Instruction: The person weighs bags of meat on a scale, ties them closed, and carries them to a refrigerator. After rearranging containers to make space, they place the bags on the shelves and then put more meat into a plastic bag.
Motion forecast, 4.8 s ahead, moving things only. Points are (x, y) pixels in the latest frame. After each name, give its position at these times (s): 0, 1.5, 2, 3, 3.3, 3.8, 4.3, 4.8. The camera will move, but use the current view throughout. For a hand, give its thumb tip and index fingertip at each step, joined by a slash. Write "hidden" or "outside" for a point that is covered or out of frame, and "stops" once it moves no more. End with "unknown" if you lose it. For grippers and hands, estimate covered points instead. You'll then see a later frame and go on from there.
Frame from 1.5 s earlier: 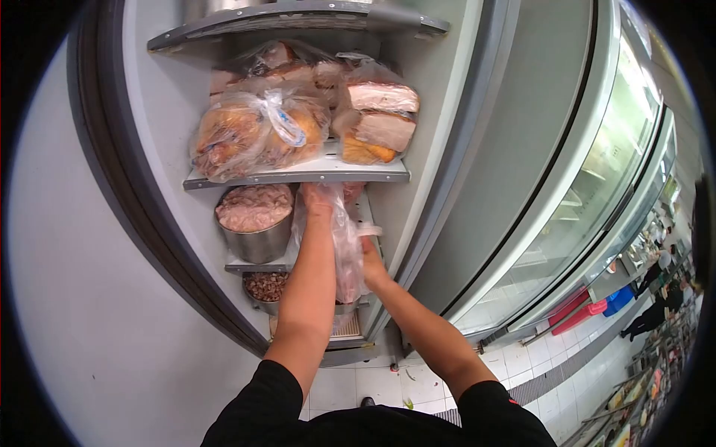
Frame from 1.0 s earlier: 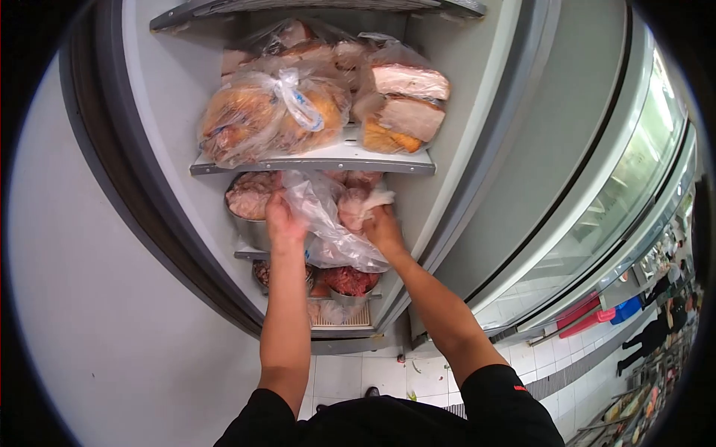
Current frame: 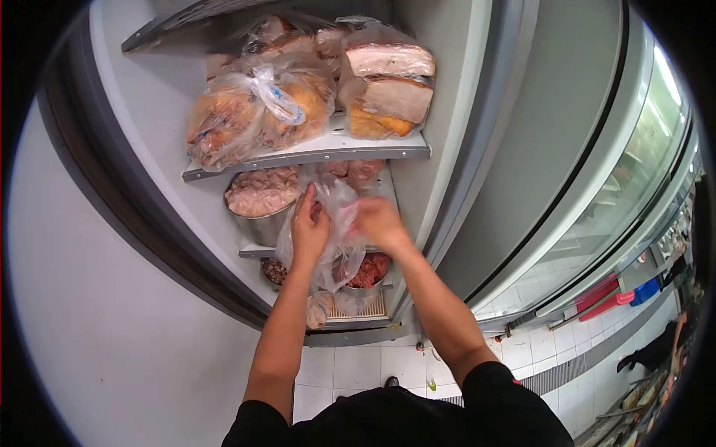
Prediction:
clear plastic bag of raw meat: (333, 235) (316, 236) (318, 229) (336, 217) (336, 217) (323, 218) (320, 217) (328, 221)
piece of raw pink meat: hidden (363, 210) (356, 208) (351, 224) (345, 229) hidden hidden hidden
left hand: (325, 207)/(312, 185) (305, 169)/(319, 164) (302, 188)/(310, 178) (278, 182)/(290, 177) (281, 180)/(291, 174) (270, 181)/(286, 175) (270, 183)/(286, 178) (286, 181)/(301, 176)
right hand: (355, 215)/(348, 208) (327, 190)/(329, 184) (355, 238)/(345, 219) (373, 188)/(380, 185) (346, 203)/(348, 193) (359, 155)/(367, 149) (382, 180)/(389, 176) (394, 179)/(387, 175)

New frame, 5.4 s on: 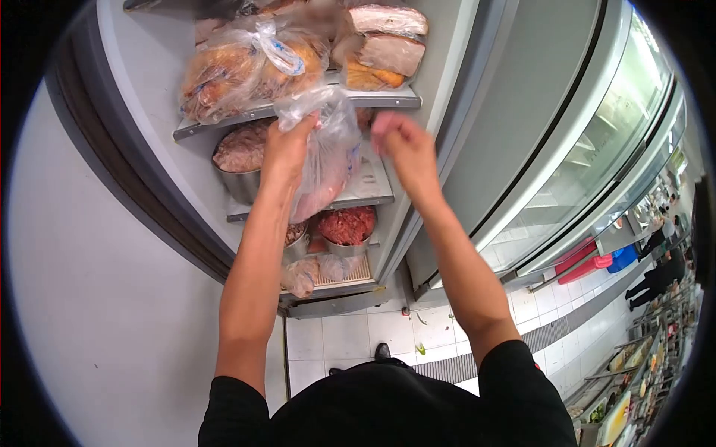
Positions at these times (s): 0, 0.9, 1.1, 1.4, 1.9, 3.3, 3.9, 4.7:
clear plastic bag of raw meat: (324, 156) (326, 172) (333, 167) (339, 172) (352, 175) (362, 181) (353, 181) (339, 158)
left hand: (324, 118)/(324, 117) (361, 69)/(359, 58) (325, 124)/(310, 90) (315, 149)/(309, 142) (342, 161)/(327, 125) (365, 152)/(360, 144) (339, 157)/(347, 147) (296, 133)/(298, 132)
right hand: (378, 135)/(373, 126) (334, 146)/(341, 146) (354, 130)/(345, 128) (363, 134)/(355, 132) (351, 148)/(352, 132) (379, 147)/(379, 143) (386, 157)/(387, 156) (325, 171)/(319, 172)

